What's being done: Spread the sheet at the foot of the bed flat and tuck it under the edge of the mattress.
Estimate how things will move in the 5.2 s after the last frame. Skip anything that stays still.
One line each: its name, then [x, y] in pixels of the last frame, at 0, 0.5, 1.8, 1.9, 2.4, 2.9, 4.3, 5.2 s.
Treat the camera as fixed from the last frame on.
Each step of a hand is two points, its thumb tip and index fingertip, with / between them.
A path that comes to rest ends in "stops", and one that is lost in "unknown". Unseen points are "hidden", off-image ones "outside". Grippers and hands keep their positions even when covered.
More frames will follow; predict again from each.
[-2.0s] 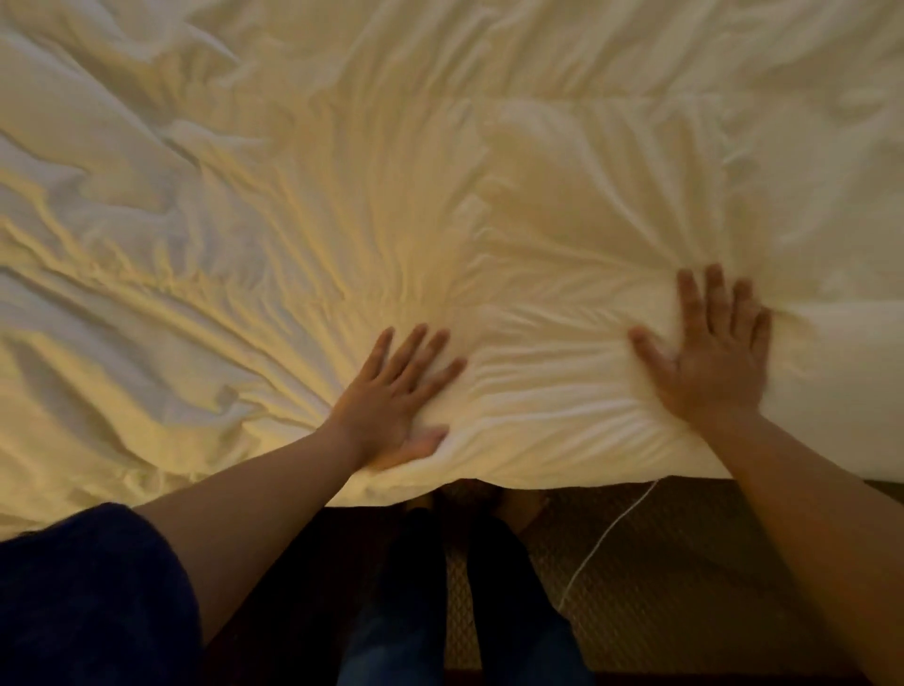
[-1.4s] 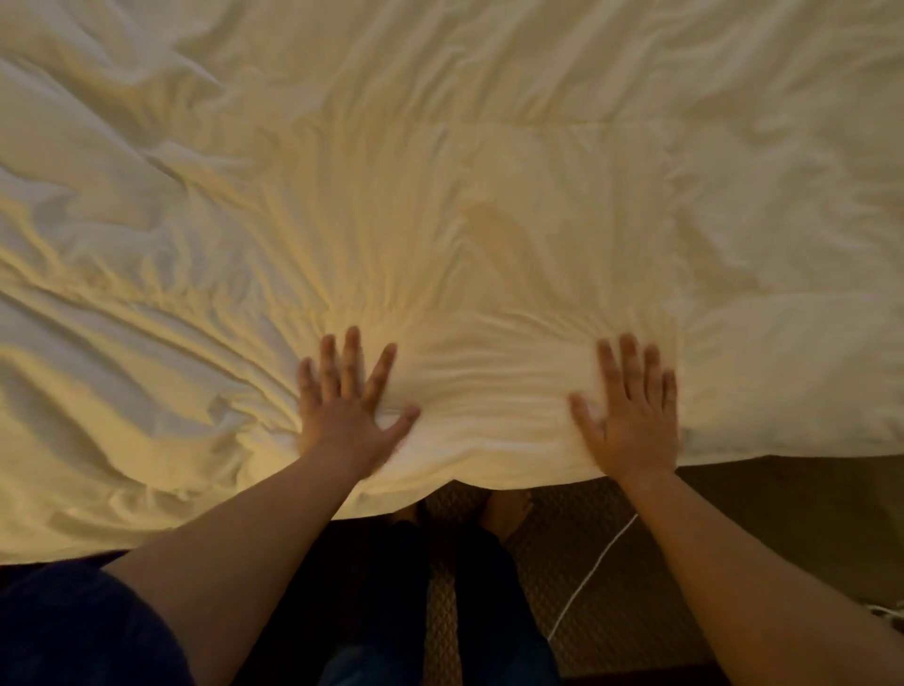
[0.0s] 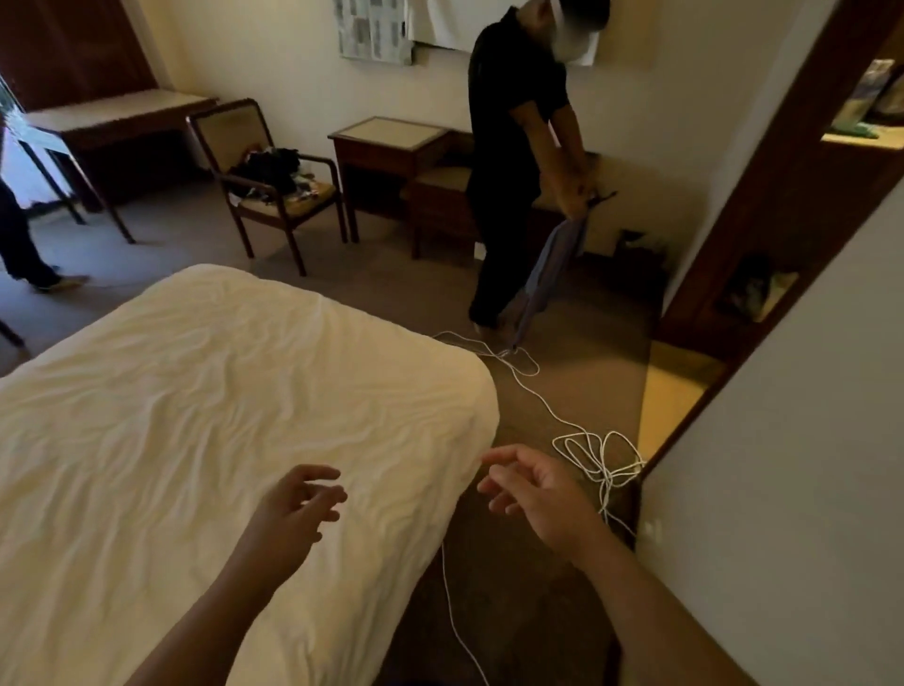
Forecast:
white quilted duvet: [198, 446] [198, 446] [198, 446] [198, 446] [198, 446] [382, 476] [240, 454] [209, 399]
left hand: [335, 489]/[341, 479] [428, 375]/[431, 369] [441, 320]/[439, 320] [437, 332]/[435, 332] [430, 414]/[435, 415] [471, 463]/[470, 457] [440, 379]/[444, 374] [369, 288]/[373, 296]
right hand: [495, 467]/[483, 460] [525, 370]/[515, 368] [492, 278]/[486, 280] [478, 282]/[473, 284] [468, 355]/[466, 357] [491, 404]/[488, 398] [463, 327]/[454, 315] [409, 260]/[422, 260]

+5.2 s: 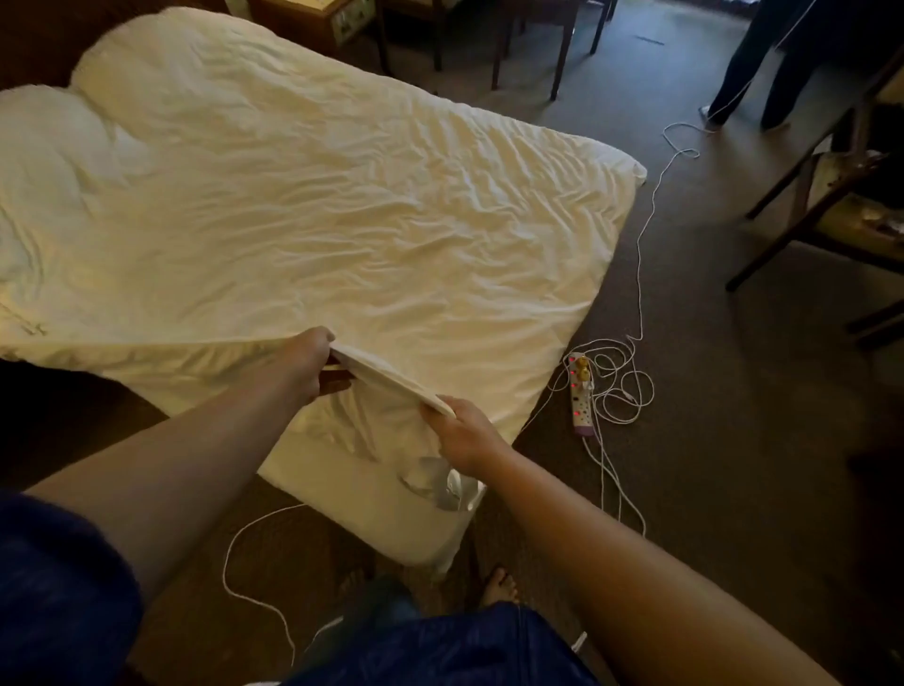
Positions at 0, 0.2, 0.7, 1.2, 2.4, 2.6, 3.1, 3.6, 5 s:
white quilted duvet: [311, 226] [374, 204] [444, 114] [480, 70] [506, 172] [514, 189] [517, 226] [495, 257] [483, 246]
left hand: [334, 339]/[341, 350] [374, 310]/[382, 322] [427, 245]/[430, 262] [460, 209]/[469, 218] [520, 373]/[496, 359] [508, 374]/[502, 362] [509, 438]/[488, 425] [488, 407]/[483, 416] [467, 395]/[431, 400]
right hand: [424, 403]/[422, 431] [467, 369]/[474, 393] [515, 286]/[517, 306] [542, 241]/[540, 247] [511, 277]/[517, 291] [538, 281]/[543, 290] [561, 288]/[567, 296] [507, 324]/[491, 305] [544, 307]/[530, 282]

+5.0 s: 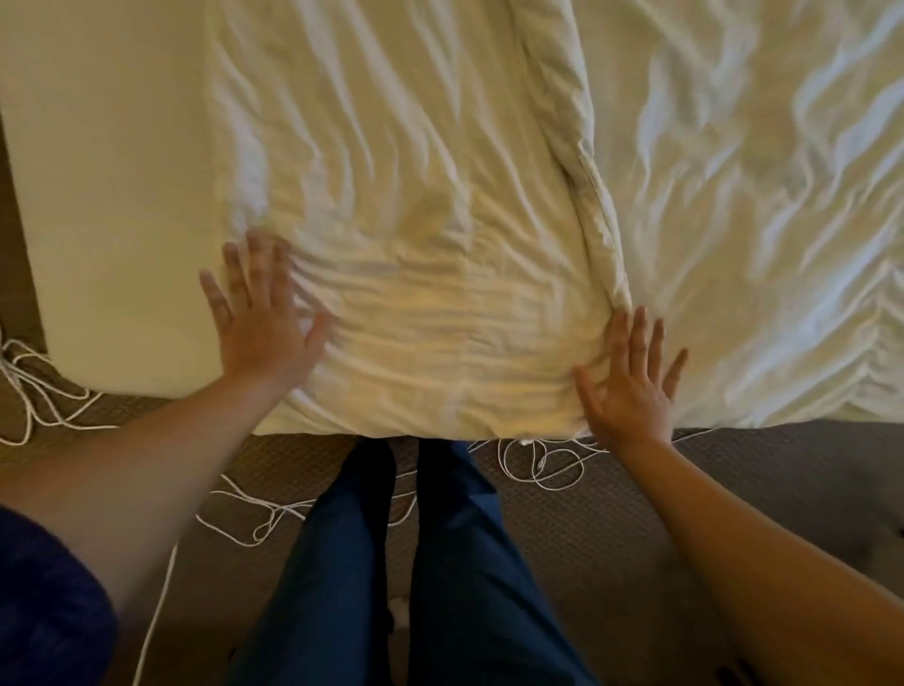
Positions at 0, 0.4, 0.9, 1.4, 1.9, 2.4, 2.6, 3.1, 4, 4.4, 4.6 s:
white quilted duvet: [565, 198] [536, 221] [560, 109] [511, 9] outside [501, 108] [514, 139] [544, 157] outside stops
left hand: [325, 306]/[277, 246] [418, 395]/[407, 307] [353, 285]/[318, 226] [307, 76]/[241, 0] outside [372, 268]/[369, 161] [347, 321]/[361, 221] [369, 322]/[376, 228] [313, 389]/[308, 321] unknown
right hand: [578, 366]/[629, 313] [446, 373]/[465, 299] [479, 268]/[525, 184] [472, 98]/[530, 19] [380, 12]/outside [459, 228]/[502, 157] [474, 283]/[528, 209] [488, 322]/[553, 268] [476, 433]/[508, 369] outside/[20, 591] unknown

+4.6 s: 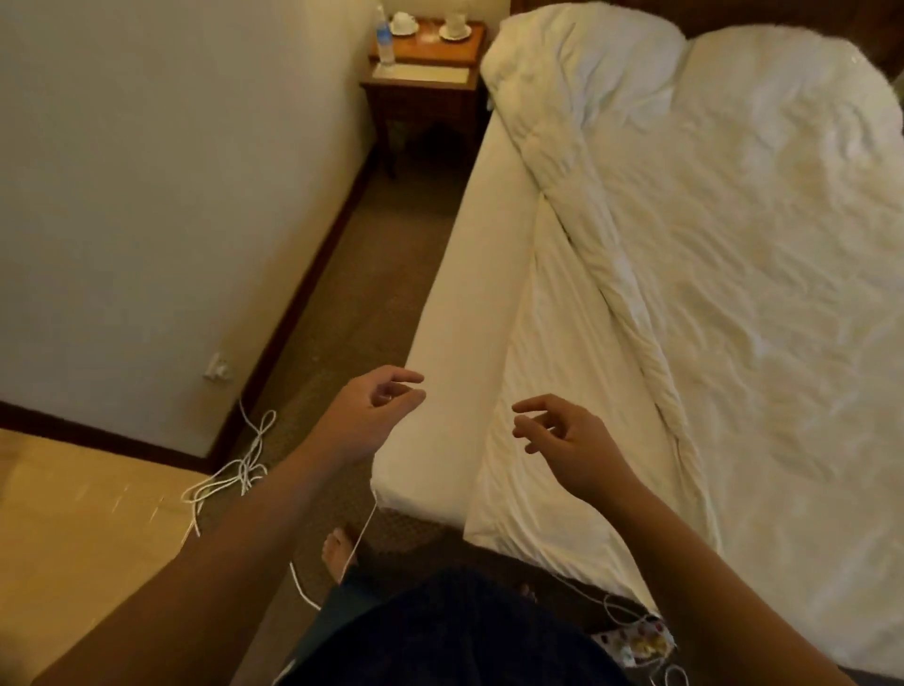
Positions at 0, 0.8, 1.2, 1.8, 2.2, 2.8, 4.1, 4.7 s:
white quilted duvet: [706, 297] [706, 297] [706, 297] [706, 297] [706, 297] [706, 297] [656, 339] [713, 365]
left hand: [423, 391]/[426, 380] [196, 236]/[201, 232] [275, 148]/[276, 138] [360, 3]/outside outside outside [571, 221]/[596, 227] [646, 227]/[651, 233]
right hand: [519, 414]/[513, 409] [277, 230]/[280, 231] [326, 147]/[336, 144] [395, 15]/[420, 7] outside [549, 50]/[569, 51] [612, 248]/[601, 280] [670, 261]/[690, 267]

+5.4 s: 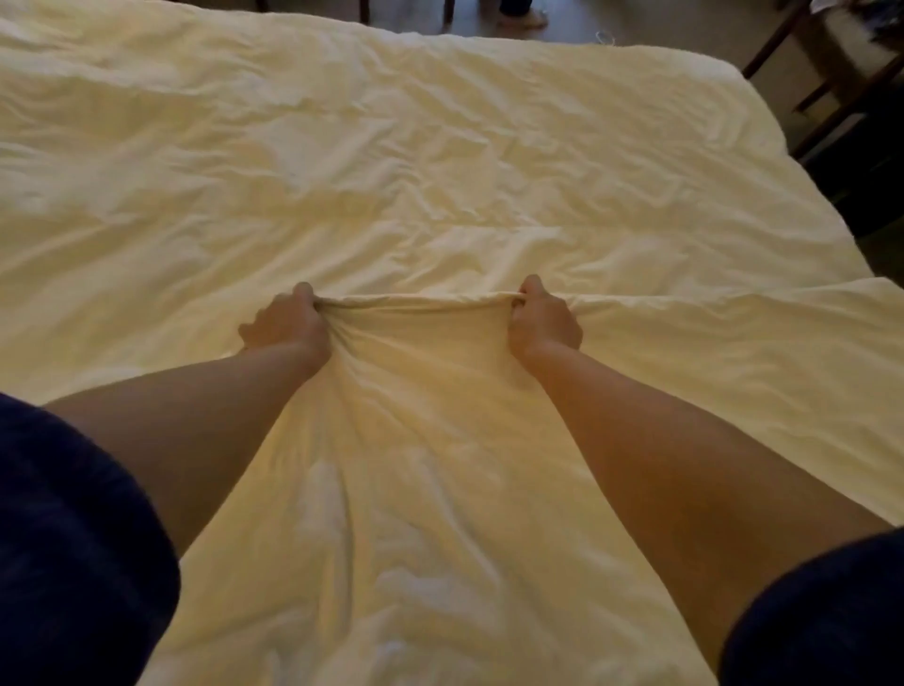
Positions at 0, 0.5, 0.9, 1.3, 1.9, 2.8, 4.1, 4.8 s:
white quilted duvet: [438, 283] [444, 299] [446, 298] [439, 313] [404, 348] [360, 421] [438, 488] [578, 486]
left hand: [299, 309]/[308, 311] [336, 290]/[318, 295] [441, 387]/[423, 333] [357, 337]/[335, 297] [316, 364]/[275, 318] [170, 537]/[97, 510] [420, 640]/[402, 565] [437, 596]/[378, 541]
right hand: [527, 296]/[526, 299] [470, 337]/[514, 300] [485, 351]/[520, 307] [549, 321]/[595, 294] [503, 340]/[544, 305] [504, 495]/[540, 440] [413, 661]/[425, 583] [673, 626]/[704, 550]

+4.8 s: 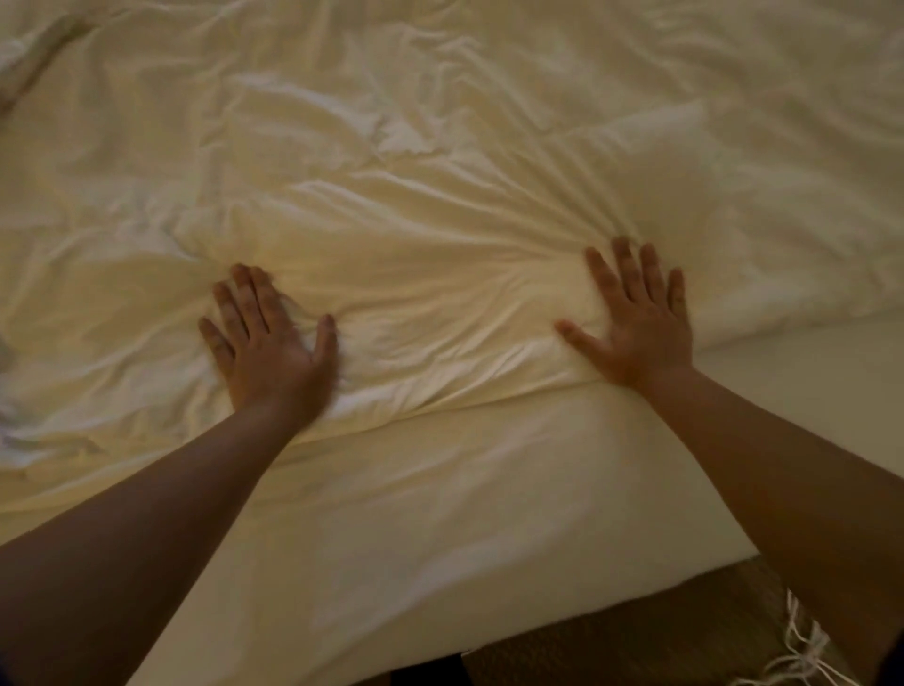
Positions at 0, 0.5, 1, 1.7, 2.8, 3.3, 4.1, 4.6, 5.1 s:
white quilted duvet: [452, 184] [368, 196] [76, 254] outside outside outside outside outside outside
left hand: [324, 321]/[252, 278] [290, 365]/[252, 306] [26, 441]/outside outside unknown
right hand: [563, 320]/[600, 249] [497, 341]/[553, 289] [66, 465]/[82, 379] outside outside outside outside outside outside

